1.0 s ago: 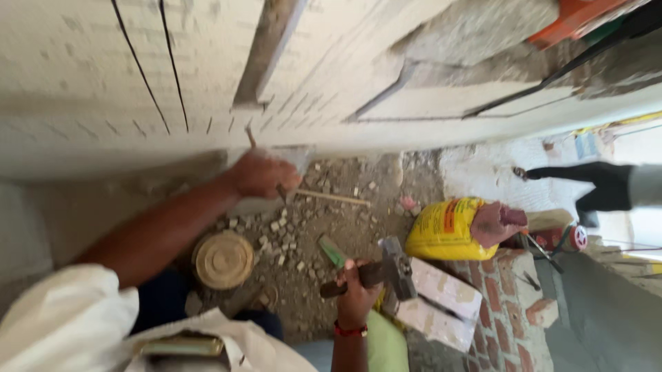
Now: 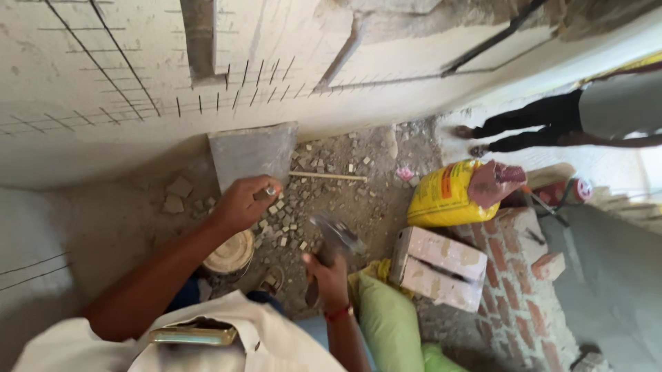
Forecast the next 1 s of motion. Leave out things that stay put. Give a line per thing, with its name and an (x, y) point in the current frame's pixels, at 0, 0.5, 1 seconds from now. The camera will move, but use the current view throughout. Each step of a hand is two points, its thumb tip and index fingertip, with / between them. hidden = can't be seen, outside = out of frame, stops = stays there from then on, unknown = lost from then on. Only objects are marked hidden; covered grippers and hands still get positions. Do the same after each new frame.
small sledge hammer with wooden handle: (329, 249) (281, 255) (270, 248)
thin metal chisel: (267, 192) (266, 233) (257, 232)
left hand: (280, 191)/(280, 185) (279, 240)/(280, 218) (270, 241)/(268, 220)
right hand: (305, 257)/(313, 261) (269, 279)/(282, 284) (257, 274)/(270, 274)

